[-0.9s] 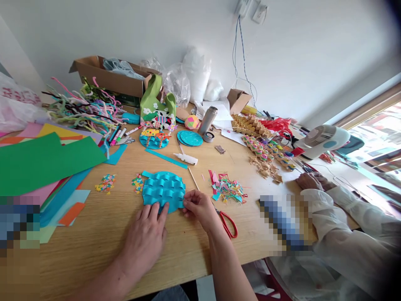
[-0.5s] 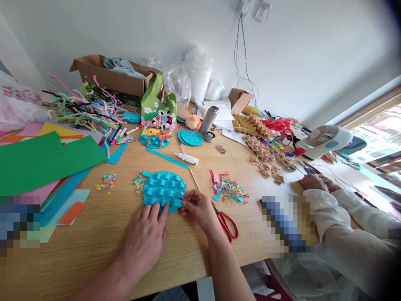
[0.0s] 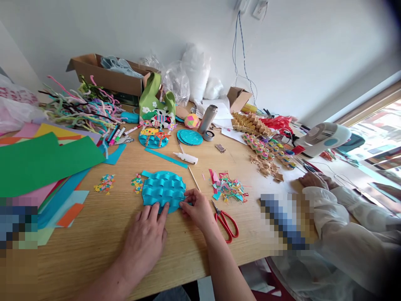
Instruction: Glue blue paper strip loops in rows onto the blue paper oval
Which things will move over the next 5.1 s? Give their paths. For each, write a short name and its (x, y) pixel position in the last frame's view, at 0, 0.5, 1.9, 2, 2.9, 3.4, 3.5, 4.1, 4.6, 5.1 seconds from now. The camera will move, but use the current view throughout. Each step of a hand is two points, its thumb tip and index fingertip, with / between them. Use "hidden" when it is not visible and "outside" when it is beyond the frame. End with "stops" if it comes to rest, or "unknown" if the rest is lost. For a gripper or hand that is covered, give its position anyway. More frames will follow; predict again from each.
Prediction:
right hand: (180, 203)/(184, 196) (179, 203)/(184, 194) (182, 211)/(177, 213) (182, 213)/(176, 212) (183, 216)/(174, 214) (184, 212)/(176, 207) (183, 214)/(175, 210) (183, 216)/(175, 214) stops

